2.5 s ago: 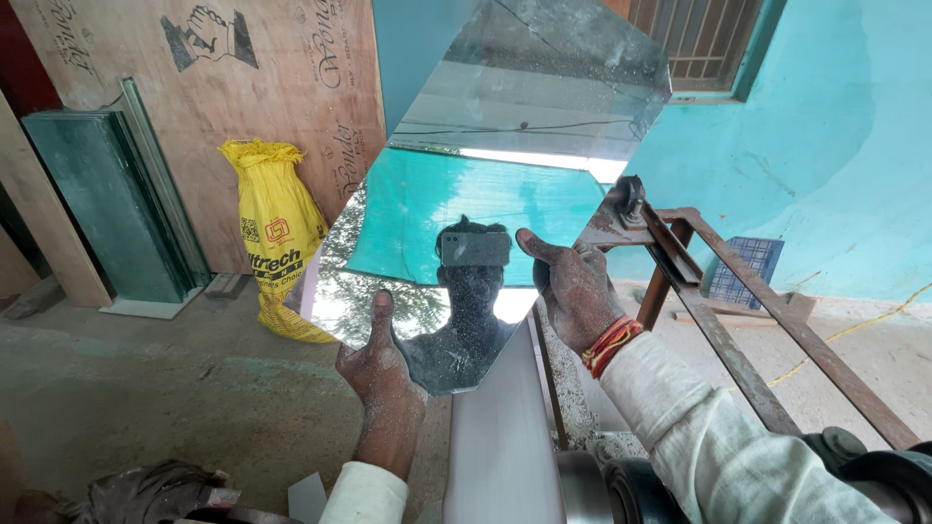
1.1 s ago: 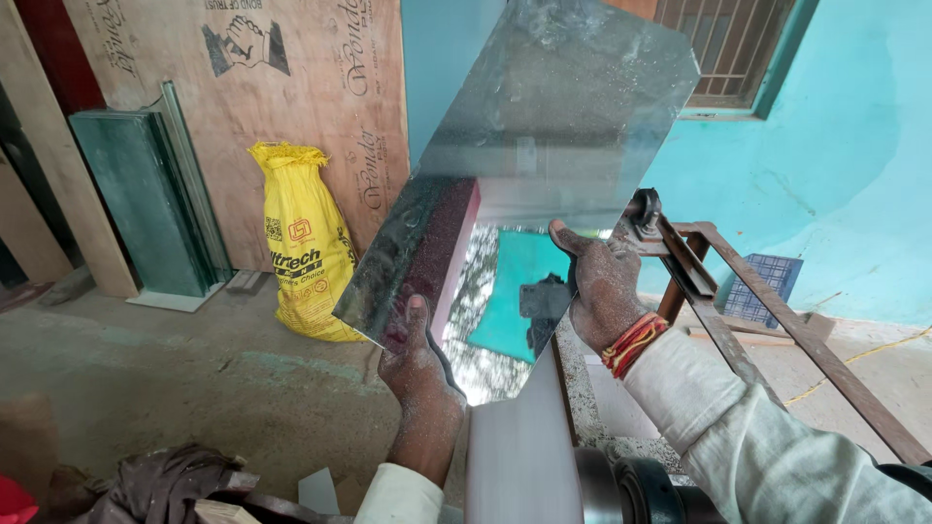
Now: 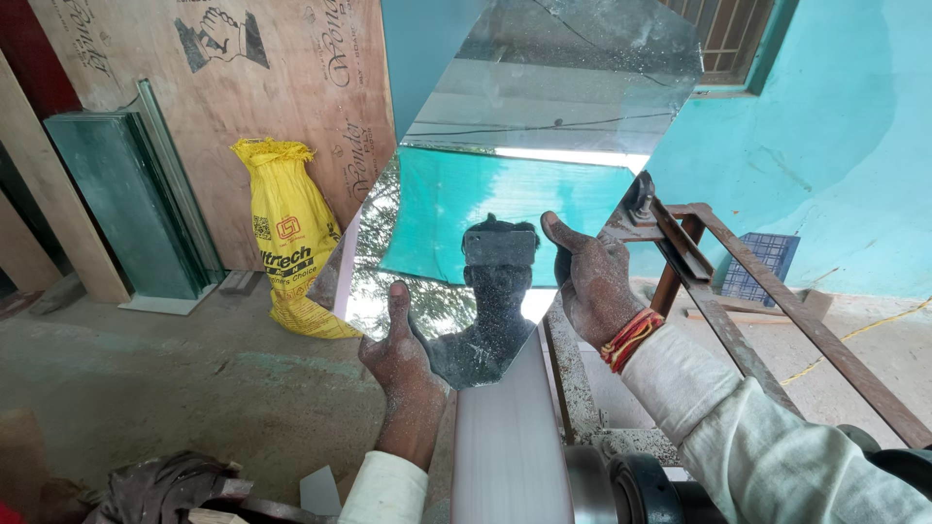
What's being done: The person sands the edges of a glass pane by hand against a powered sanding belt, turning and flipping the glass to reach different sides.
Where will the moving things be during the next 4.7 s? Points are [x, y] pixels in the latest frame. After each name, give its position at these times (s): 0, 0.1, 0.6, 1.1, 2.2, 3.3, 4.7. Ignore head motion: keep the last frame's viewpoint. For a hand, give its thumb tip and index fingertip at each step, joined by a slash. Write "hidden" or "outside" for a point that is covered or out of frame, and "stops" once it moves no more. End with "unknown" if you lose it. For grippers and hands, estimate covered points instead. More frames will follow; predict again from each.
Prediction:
reflective tinted glass pane with clipped corners: [513, 175] [512, 174] [516, 169] [520, 225] [512, 172] [531, 208] [551, 235]
left hand: [398, 288]/[386, 286] [400, 289]/[387, 290] [397, 288]/[387, 282] [400, 311]/[401, 313] [357, 294]/[362, 298] [457, 239]/[435, 268] [475, 261]/[449, 281]
right hand: [551, 222]/[568, 235] [552, 222]/[567, 233] [551, 222]/[564, 231] [558, 244]/[555, 242] [554, 203]/[559, 226] [573, 206]/[600, 237] [587, 221]/[619, 258]

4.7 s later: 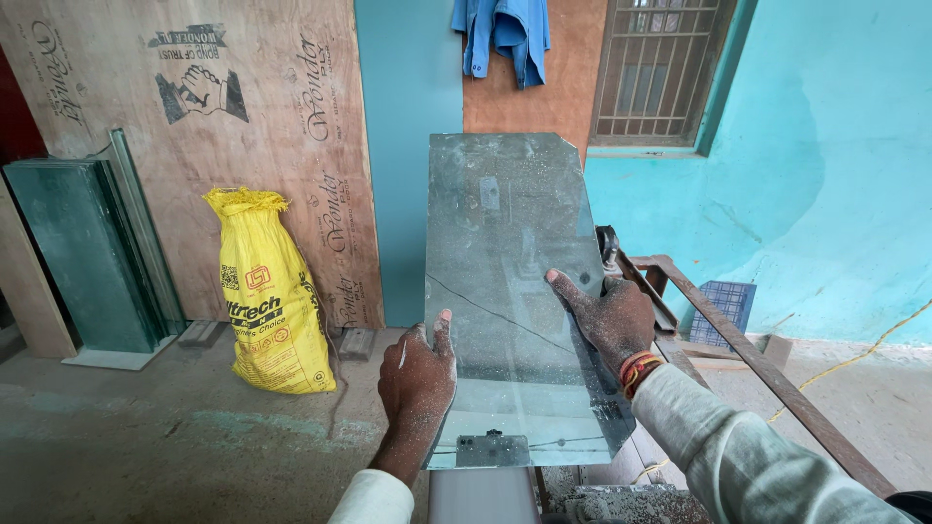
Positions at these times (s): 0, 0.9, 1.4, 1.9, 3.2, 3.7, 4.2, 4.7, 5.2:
reflective tinted glass pane with clipped corners: [518, 291] [527, 280] [528, 276] [530, 272] [529, 266] [511, 263] [474, 240] [443, 228] [440, 276]
left hand: [445, 318]/[421, 337] [451, 313]/[435, 331] [450, 310]/[445, 332] [452, 312]/[446, 332] [447, 308]/[448, 331] [428, 305]/[430, 320] [381, 300]/[384, 314] [346, 298]/[354, 312] [352, 307]/[352, 333]
right hand: [551, 278]/[584, 312] [580, 296]/[603, 318] [584, 293]/[599, 310] [586, 293]/[600, 307] [585, 290]/[600, 292] [574, 288]/[593, 313] [540, 282]/[550, 292] [507, 286]/[530, 325] [507, 295]/[512, 307]

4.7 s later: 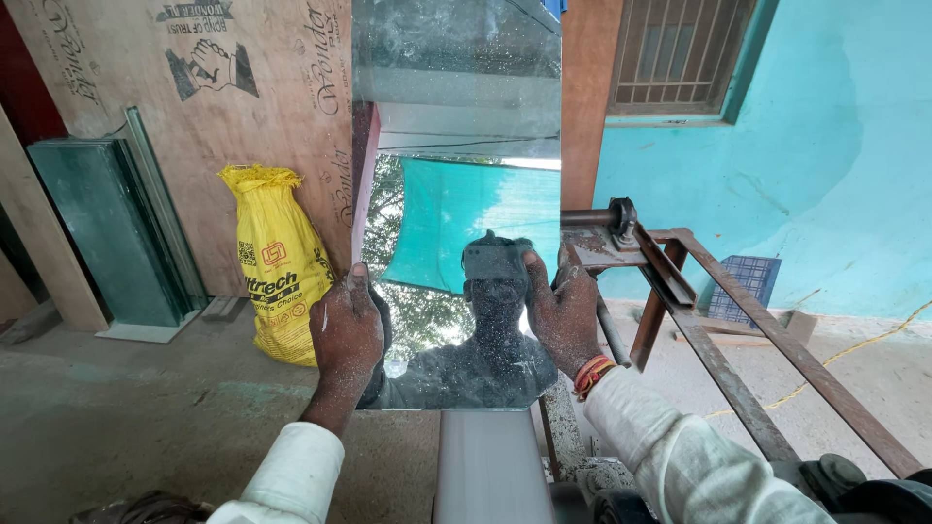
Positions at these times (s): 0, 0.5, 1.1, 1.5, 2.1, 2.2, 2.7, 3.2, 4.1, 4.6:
reflective tinted glass pane with clipped corners: [457, 196] [454, 246] [524, 261] [529, 250] [528, 200] [519, 189] [458, 179] [441, 197] [539, 271] [530, 271]
left hand: [360, 268]/[368, 283] [366, 278]/[367, 304] [439, 288]/[438, 303] [447, 286]/[447, 304] [438, 280]/[440, 286] [428, 276]/[431, 283] [366, 284]/[370, 283] [342, 277]/[346, 282] [458, 293]/[452, 313] [448, 295]/[444, 313]
right hand: [523, 255]/[546, 295] [522, 265]/[527, 278] [584, 273]/[589, 285] [592, 262]/[602, 279] [598, 248]/[608, 261] [589, 247]/[600, 258] [533, 252]/[544, 271] [516, 256]/[529, 262] [603, 281]/[601, 292] [594, 277]/[596, 292]

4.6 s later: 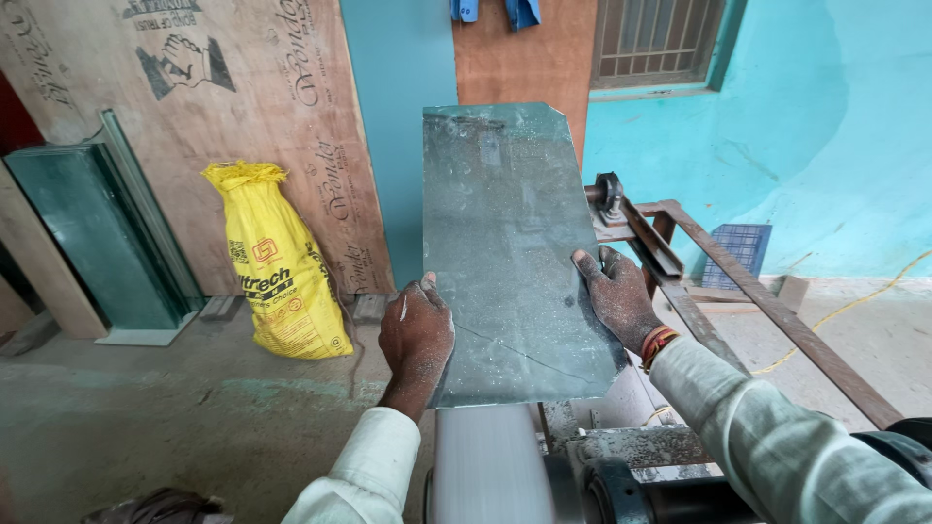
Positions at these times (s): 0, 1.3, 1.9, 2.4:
reflective tinted glass pane with clipped corners: [513, 250] [486, 182] [533, 170] [584, 79]
left hand: [430, 279]/[428, 298] [395, 281]/[399, 273] [483, 274]/[468, 255] [536, 265]/[526, 207]
right hand: [577, 252]/[581, 268] [570, 231]/[570, 246] [619, 217]/[621, 248] [503, 203]/[504, 169]

